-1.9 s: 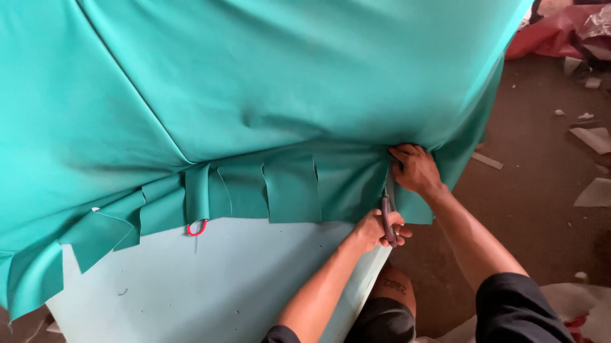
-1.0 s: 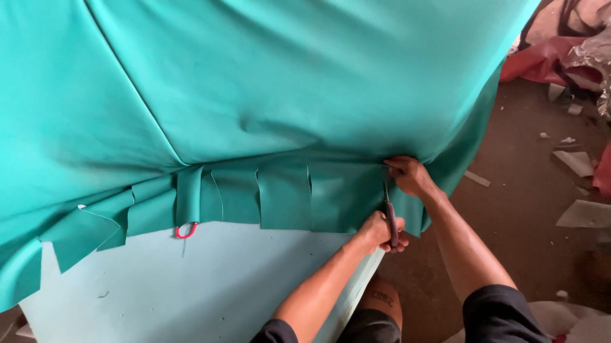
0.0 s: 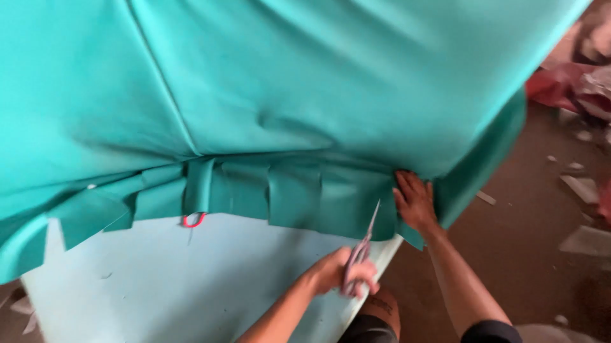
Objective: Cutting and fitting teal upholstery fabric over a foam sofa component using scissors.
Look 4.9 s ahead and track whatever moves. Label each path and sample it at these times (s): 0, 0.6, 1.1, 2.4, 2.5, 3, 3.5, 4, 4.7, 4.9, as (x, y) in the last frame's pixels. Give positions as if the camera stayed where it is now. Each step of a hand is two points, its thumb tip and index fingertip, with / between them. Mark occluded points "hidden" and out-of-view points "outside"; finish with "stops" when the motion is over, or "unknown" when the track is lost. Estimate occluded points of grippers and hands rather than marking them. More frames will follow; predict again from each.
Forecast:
scissors with dark maroon handles: (361, 252) (207, 298) (197, 302) (192, 306) stops
teal upholstery fabric: (263, 105) (222, 127) stops
left hand: (369, 278)/(371, 277) (226, 301)/(228, 295) (217, 301)/(221, 298) (211, 314)/(218, 302) (210, 313)/(217, 302) stops
right hand: (395, 189)/(397, 173) (394, 189)/(405, 172) (344, 254)/(357, 242) (340, 262)/(357, 243) (341, 261)/(359, 243) (344, 260)/(358, 243) stops

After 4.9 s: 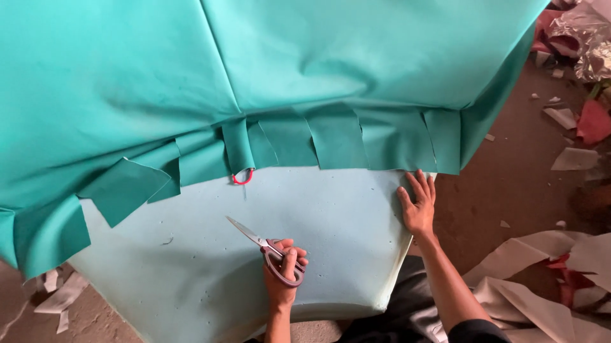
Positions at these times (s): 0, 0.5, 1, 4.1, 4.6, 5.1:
scissors with dark maroon handles: (271, 252) (273, 252) (274, 247) (4, 280) outside outside
teal upholstery fabric: (253, 84) (253, 84) (253, 84) (107, 108) (119, 129) (99, 136)
left hand: (292, 250)/(292, 244) (293, 250)/(293, 245) (296, 247)/(295, 243) (28, 259)/(34, 269) outside outside
right hand: (401, 189)/(407, 175) (402, 190)/(410, 176) (405, 189)/(412, 173) (201, 243)/(209, 204) (54, 253)/(48, 231) (92, 212)/(100, 197)

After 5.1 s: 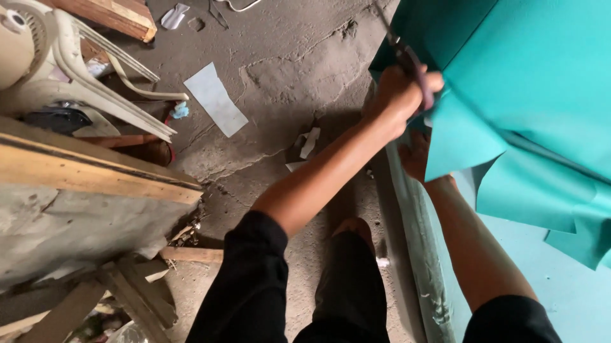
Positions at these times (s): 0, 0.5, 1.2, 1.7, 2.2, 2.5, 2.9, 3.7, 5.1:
scissors with dark maroon handles: (405, 55) (355, 174) (364, 143) (381, 107) (385, 113) (386, 112) (386, 117) (385, 119) (352, 244)
teal upholstery fabric: (520, 105) (519, 110) (559, 125) (572, 95) (555, 97) (561, 90) (556, 98) (531, 106) (522, 138)
left hand: (441, 84)/(425, 85) (380, 188)/(367, 178) (400, 153)/(385, 148) (408, 128)/(379, 111) (406, 126)/(377, 111) (403, 128)/(384, 111) (407, 126)/(389, 115) (406, 128)/(376, 126) (362, 260)/(357, 242)
right hand: (400, 146)/(411, 134) (402, 213)/(406, 199) (453, 180)/(434, 144) (417, 194)/(413, 156) (428, 159)/(436, 143) (428, 157)/(435, 156) (425, 162)/(430, 140) (410, 171)/(416, 142) (397, 194)/(398, 168)

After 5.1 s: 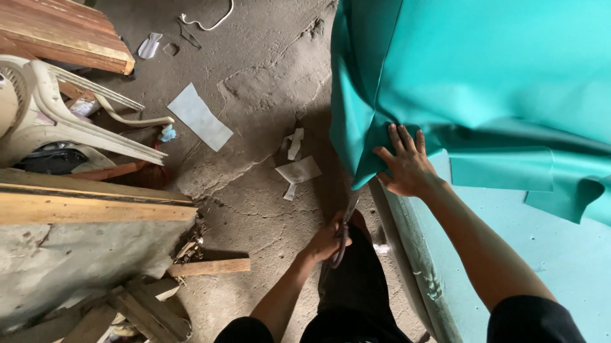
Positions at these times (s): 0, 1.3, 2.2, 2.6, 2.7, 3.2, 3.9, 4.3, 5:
scissors with dark maroon handles: (344, 232) (352, 198) (363, 175) (365, 170) (367, 164) (368, 161) (331, 267) (455, 272) (564, 321)
teal upholstery fabric: (477, 100) (475, 95) (473, 88) (475, 92) (479, 91) (480, 84) (570, 81) stops
left hand: (354, 245)/(349, 229) (363, 214)/(351, 219) (372, 190)/(362, 195) (371, 182)/(361, 189) (372, 179)/(362, 186) (372, 173)/(364, 182) (343, 273)/(339, 270) (473, 282)/(468, 269) (585, 334)/(573, 329)
right hand: (377, 176)/(374, 150) (385, 173)/(374, 150) (384, 138)/(382, 117) (383, 140)/(380, 118) (383, 140)/(380, 118) (382, 140)/(380, 117) (396, 188)/(398, 160) outside outside

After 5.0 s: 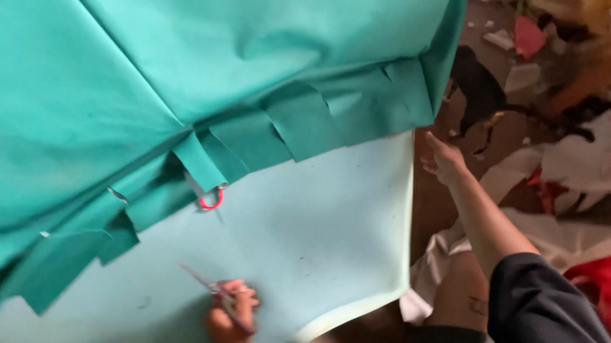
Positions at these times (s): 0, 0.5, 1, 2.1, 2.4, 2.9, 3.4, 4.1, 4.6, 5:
scissors with dark maroon handles: (222, 297) (240, 280) (246, 265) (453, 176) (462, 148) (456, 141) (456, 131) (455, 106) (452, 86) (446, 82)
teal upholstery fabric: (215, 95) (215, 95) (215, 95) (311, 57) (307, 70) (338, 55) (331, 64) (334, 55) (327, 59) (325, 61)
left hand: (240, 288)/(245, 287) (249, 277)/(240, 280) (257, 275)/(246, 273) (468, 174)/(460, 175) (484, 149)/(466, 162) (474, 141)/(454, 156) (475, 139)/(462, 148) (469, 116)/(458, 126) (467, 96)/(457, 111) (461, 91)/(450, 105)
right hand: (427, 131)/(428, 139) (416, 136)/(411, 140) (464, 124)/(470, 129) (421, 45)/(424, 47) (414, 52)/(416, 60) (447, 85)/(435, 84) (442, 105)/(434, 98) (449, 104)/(435, 92) (446, 108)/(432, 99) (444, 110)/(430, 100)

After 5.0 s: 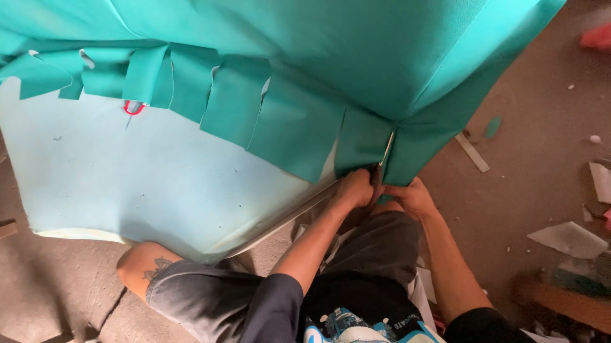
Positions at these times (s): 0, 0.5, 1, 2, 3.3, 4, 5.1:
scissors with dark maroon handles: (380, 169) (379, 167) (336, 218) (213, 161) (214, 165) (198, 163) (178, 173)
teal upholstery fabric: (282, 62) (283, 59) (289, 52) (338, 101) (292, 36) (272, 20) (272, 20)
left hand: (376, 188)/(370, 191) (372, 186)/(370, 187) (344, 235)/(332, 234) (233, 170)/(230, 179) (233, 160)/(226, 173) (208, 162)/(181, 167) (136, 224)/(125, 212)
right hand: (379, 191)/(383, 172) (382, 192)/(387, 180) (392, 130)/(419, 124) (430, 120)/(438, 129) (423, 154)/(437, 163) (424, 168)/(451, 159) (301, 156)/(306, 140)

